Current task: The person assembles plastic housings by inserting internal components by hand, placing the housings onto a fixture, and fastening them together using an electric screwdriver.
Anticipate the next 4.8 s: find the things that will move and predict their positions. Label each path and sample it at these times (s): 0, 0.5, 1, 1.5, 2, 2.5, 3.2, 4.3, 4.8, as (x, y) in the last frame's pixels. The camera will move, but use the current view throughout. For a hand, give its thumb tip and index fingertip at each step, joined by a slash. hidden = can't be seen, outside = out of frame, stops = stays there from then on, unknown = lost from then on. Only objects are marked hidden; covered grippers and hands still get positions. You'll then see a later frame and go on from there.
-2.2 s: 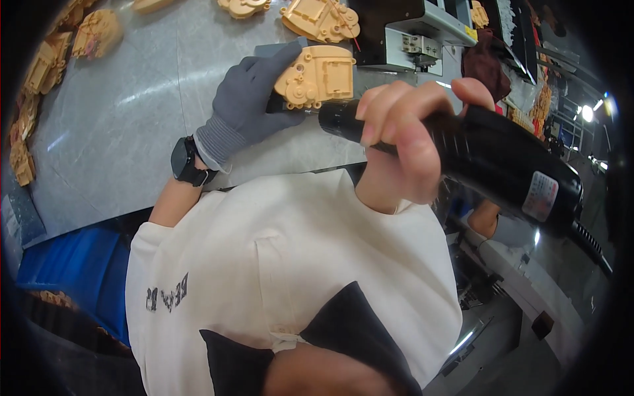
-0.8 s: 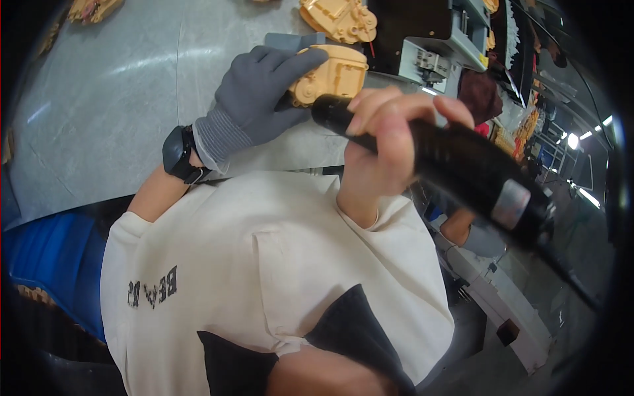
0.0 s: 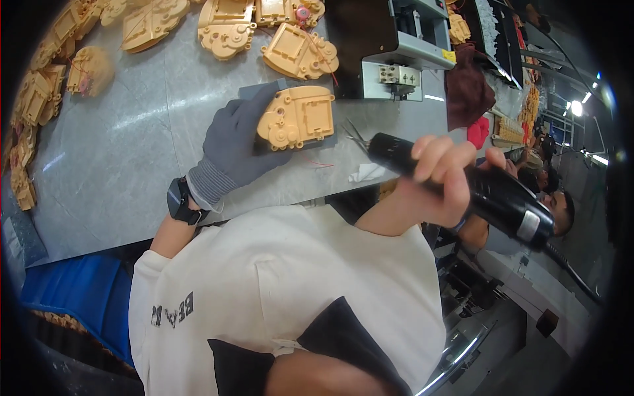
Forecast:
black electric screwdriver: (466, 185) (428, 98) (412, 80) (397, 68) (390, 62) (401, 57) (389, 34) (389, 58) (464, 197)
tan plastic housing: (297, 117) (298, 119) (300, 120) (297, 121) (297, 121) (299, 120) (301, 120) (301, 119) (277, 141)
left hand: (282, 151)/(275, 90) (288, 151)/(276, 92) (290, 153)/(279, 93) (288, 154)/(280, 94) (288, 149)/(278, 90) (290, 148)/(280, 87) (290, 148)/(283, 87) (293, 142)/(283, 74) (267, 161)/(252, 114)
right hand: (455, 170)/(500, 137) (374, 73)/(424, 22) (340, 55)/(396, 23) (328, 52)/(371, 12) (334, 59)/(366, 11) (360, 49)/outside (347, 40)/outside (312, 59)/(351, 9) (472, 196)/(498, 170)

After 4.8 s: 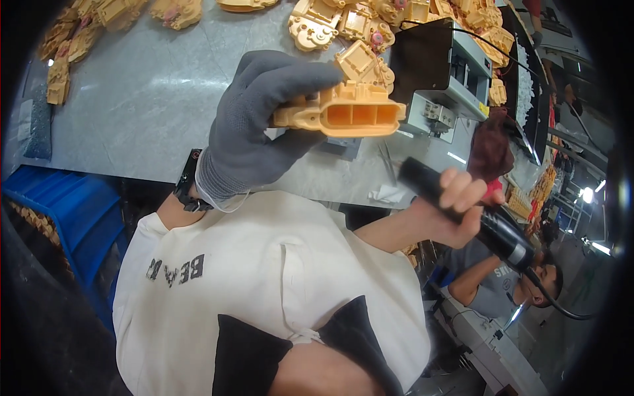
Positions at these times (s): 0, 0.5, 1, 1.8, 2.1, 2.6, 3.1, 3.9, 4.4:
black electric screwdriver: (471, 213) (369, 382) (391, 395) (396, 364) (466, 293) (511, 241) (503, 235) (510, 213) (502, 210)
tan plastic housing: (339, 111) (57, 327) hidden hidden hidden hidden hidden hidden hidden
tan plastic housing: hidden hidden hidden hidden hidden (72, 69) (305, 109) (318, 116) (328, 132)
left hand: (319, 130)/(334, 78) (73, 259)/(53, 276) unknown
right hand: (478, 213)/(503, 194) outside outside (402, 387)/(396, 378) (432, 316)/(472, 312) (501, 272)/(538, 261) (500, 284)/(539, 271) (527, 257)/(550, 238) (531, 248)/(527, 232)

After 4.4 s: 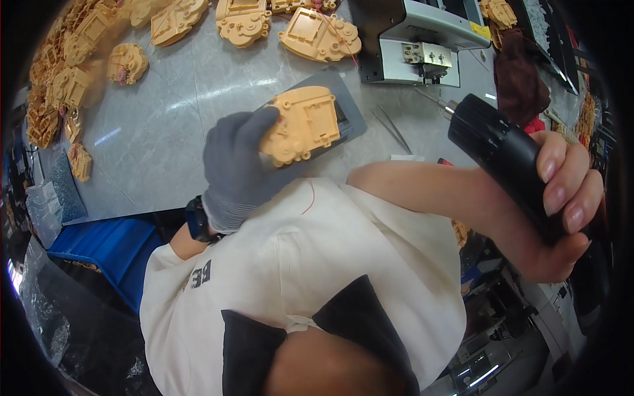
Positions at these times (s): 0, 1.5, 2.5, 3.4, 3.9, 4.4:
black electric screwdriver: (535, 188) (540, 180) (521, 100) (456, 139) (445, 156) (442, 132)
tan plastic housing: (299, 125) (338, 131) (318, 96) stops
left hand: (299, 159)/(277, 112) (337, 159)/(359, 118) (310, 128)/(306, 73) (310, 129)/(300, 78) stops
right hand: (574, 252)/(570, 225) (572, 254)/(600, 214) (487, 77)/(520, 60) (389, 111)/(438, 51) (369, 118)/(442, 76) (357, 99)/(418, 60)

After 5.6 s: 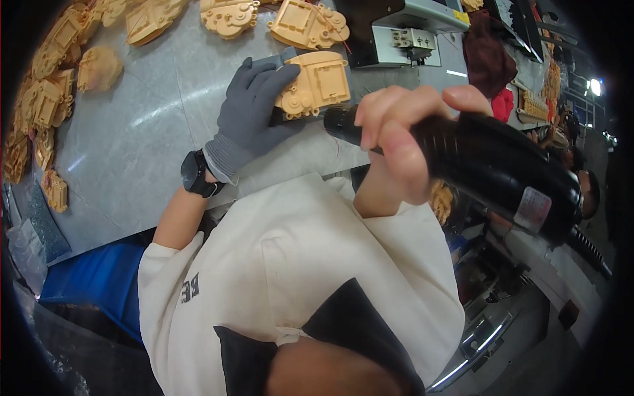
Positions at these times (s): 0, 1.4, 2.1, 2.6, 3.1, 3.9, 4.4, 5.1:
black electric screwdriver: (466, 158) (401, 104) (500, 109) (435, 17) outside outside (506, 214) (475, 178)
tan plastic housing: (313, 84) (310, 80) (305, 83) (306, 85) (306, 86) (310, 87) (284, 89) (193, 216)
left hand: (296, 118)/(296, 66) (299, 116)/(298, 66) (298, 116)/(290, 63) (299, 115)/(284, 56) (300, 116)/(284, 58) (307, 111)/(288, 53) (286, 113)/(257, 63) (193, 225)/(123, 235)
right hand: (389, 138)/(459, 80) (304, 107)/(330, 41) (473, 72)/(507, 57) outside/(347, 12) outside outside (526, 234)/(561, 209) (498, 188)/(522, 152)

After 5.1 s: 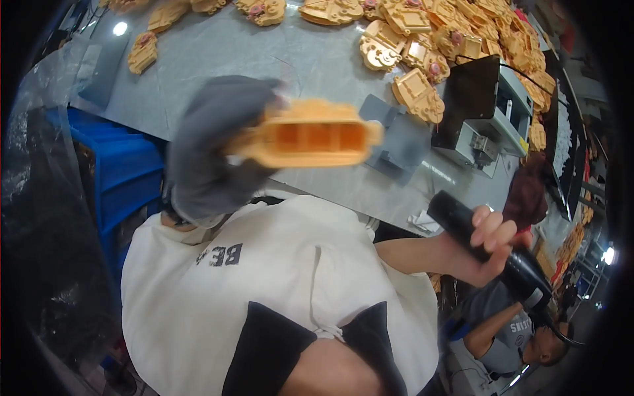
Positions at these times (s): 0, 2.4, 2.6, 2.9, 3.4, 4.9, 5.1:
black electric screwdriver: (490, 247) (499, 202) (496, 201) (496, 218) (471, 215) (469, 200) (473, 204)
tan plastic housing with pink gear: (143, 52) (143, 52) (143, 52) (135, 48) (291, 91) (399, 145) (396, 140)
right hand: (506, 259)/(532, 236) (524, 209)/(545, 182) (517, 212)/(537, 189) (509, 218)/(534, 195) (469, 192)/(493, 196) (447, 166)/(475, 170) (459, 176)/(486, 177)

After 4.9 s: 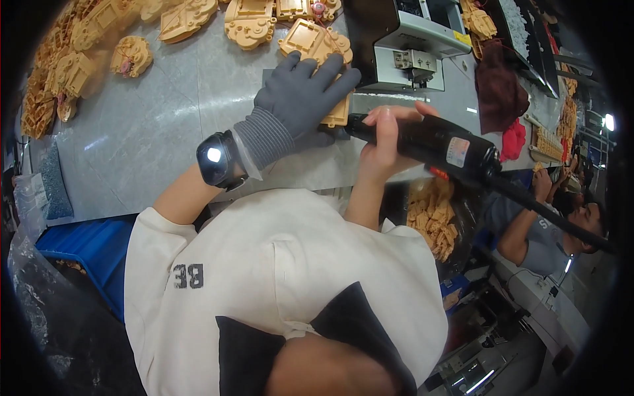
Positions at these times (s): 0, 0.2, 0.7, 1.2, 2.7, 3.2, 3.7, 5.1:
black electric screwdriver: (426, 141) (433, 143) (513, 82) (494, 144) (439, 100) (517, 119) (503, 85) (421, 136)
tan plastic housing with pink gear: (332, 107) (325, 104) (320, 99) (315, 98) (320, 94) (318, 93) (315, 106) (311, 98)
left hand: (324, 128)/(354, 70) (323, 135)/(345, 80) (318, 123)/(318, 74) (302, 122)/(301, 71) (311, 125)/(309, 72) (293, 119)/(305, 72) (296, 137)/(305, 89) (296, 127)/(301, 73)
right hand: (384, 112)/(421, 102) (401, 118)/(438, 106) (490, 54)/(518, 49) (467, 108)/(499, 86) (367, 80)/(409, 55) (504, 85)/(530, 89) (472, 54)/(496, 59) (345, 105)/(423, 53)

